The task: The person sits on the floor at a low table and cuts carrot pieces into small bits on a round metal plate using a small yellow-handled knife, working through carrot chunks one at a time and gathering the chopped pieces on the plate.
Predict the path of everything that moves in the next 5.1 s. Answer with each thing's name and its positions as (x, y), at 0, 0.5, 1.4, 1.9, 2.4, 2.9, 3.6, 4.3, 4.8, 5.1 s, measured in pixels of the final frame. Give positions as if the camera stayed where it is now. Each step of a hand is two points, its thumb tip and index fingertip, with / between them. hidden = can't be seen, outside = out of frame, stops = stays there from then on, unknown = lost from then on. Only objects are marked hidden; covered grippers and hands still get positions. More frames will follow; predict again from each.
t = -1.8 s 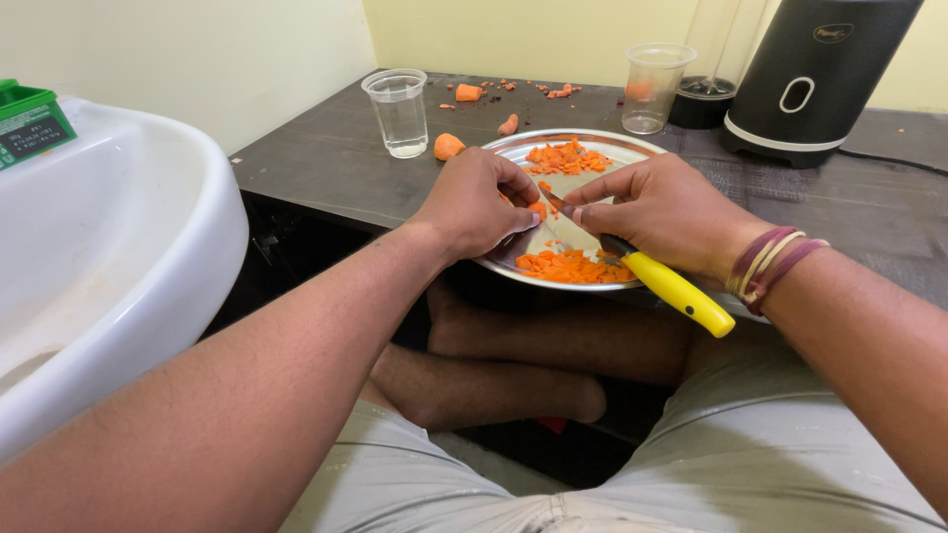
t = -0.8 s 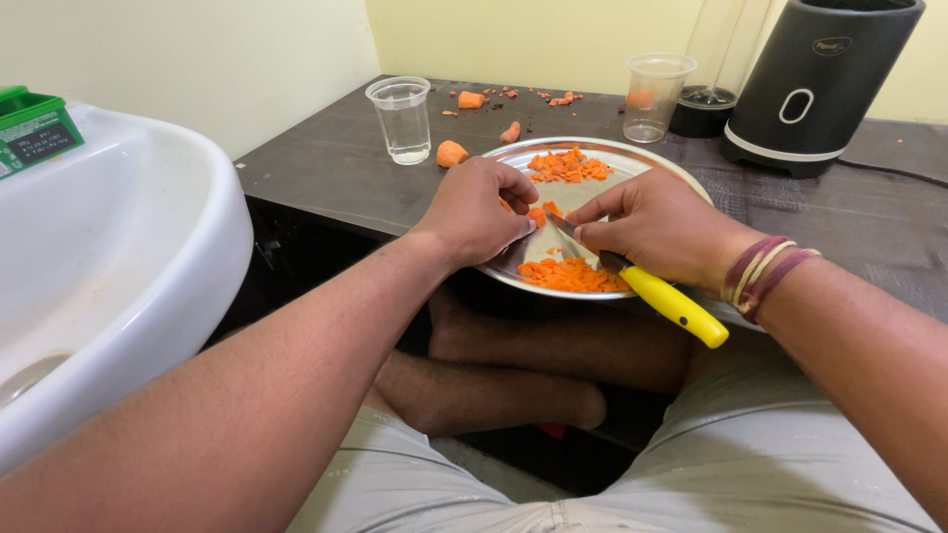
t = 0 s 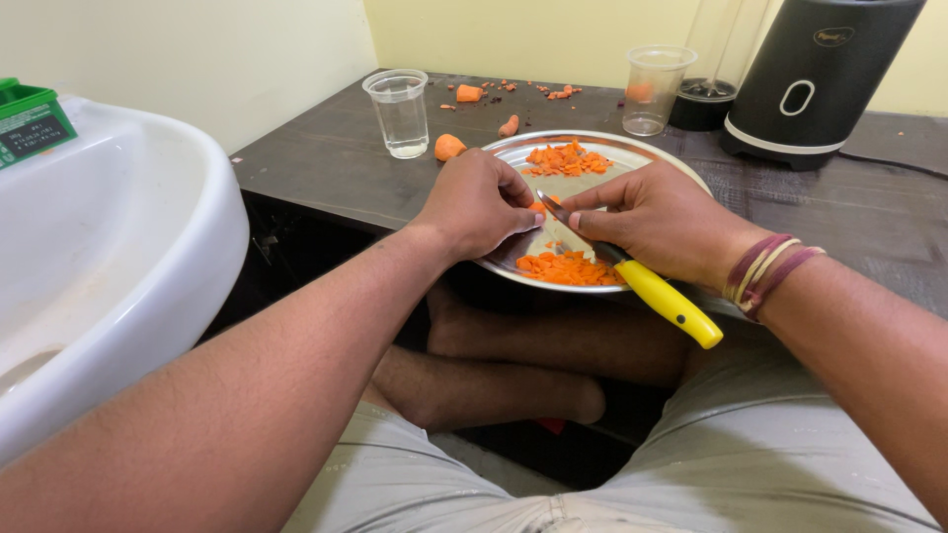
small yellow-handled knife: (628, 269) (629, 272) (631, 261) (619, 250) (624, 257) (627, 263) (620, 267) stops
right hand: (574, 224)/(562, 218) (575, 237)/(563, 225) (584, 221)/(585, 240) (583, 198)/(577, 219) (576, 207)/(575, 227) (581, 219)/(564, 218) (577, 232)/(563, 223) (567, 234)/(563, 232) stops

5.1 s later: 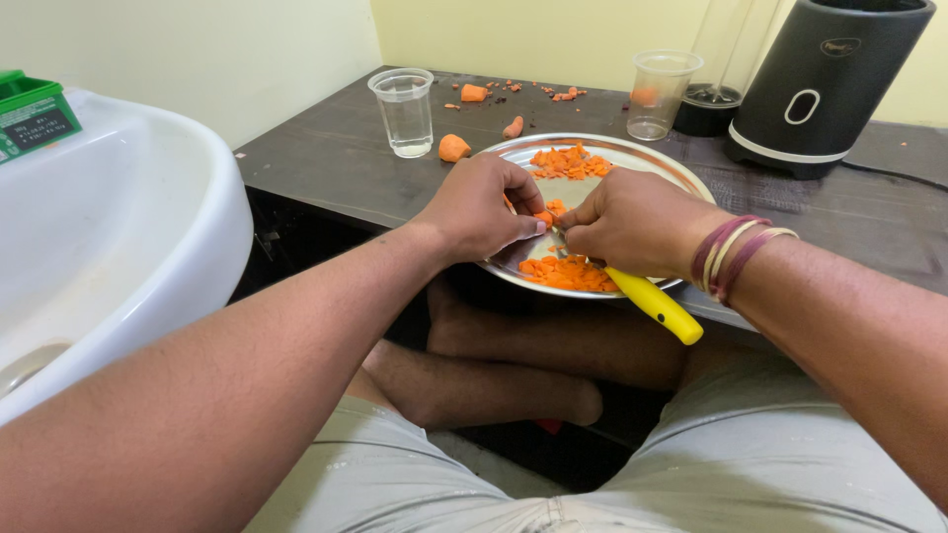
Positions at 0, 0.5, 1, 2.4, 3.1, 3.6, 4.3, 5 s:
left hand: (543, 227)/(533, 220) (537, 224)/(529, 226) (531, 224)/(531, 226) (530, 223)/(532, 211) (526, 218)/(523, 215) (527, 219)/(527, 201) (518, 218)/(528, 214) (526, 220)/(533, 211)

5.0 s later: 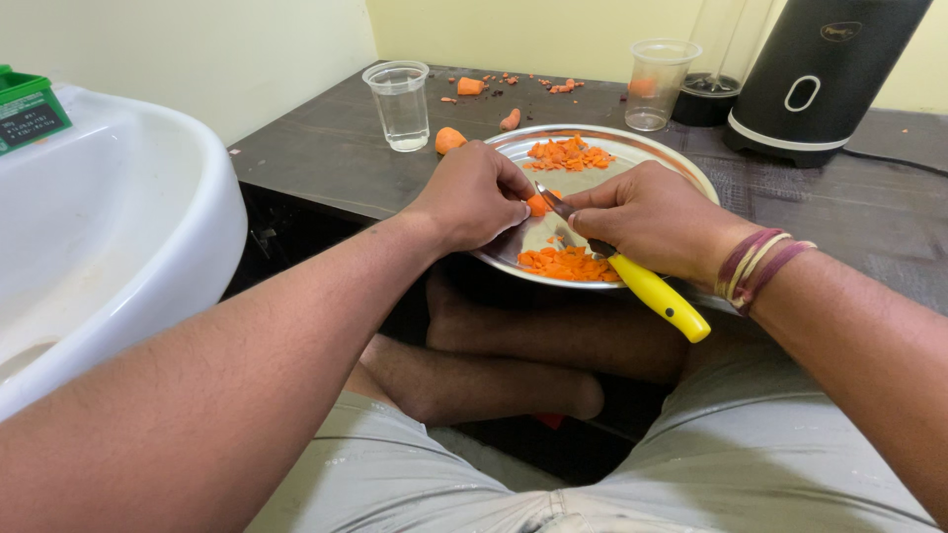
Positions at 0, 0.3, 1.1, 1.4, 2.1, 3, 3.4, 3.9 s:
right hand: (575, 222)/(563, 213) (575, 221)/(564, 213) (570, 236)/(570, 238) (575, 239)/(572, 233) (576, 224)/(563, 215) (572, 234)/(573, 240) (572, 235)/(571, 234) (580, 222)/(569, 219)

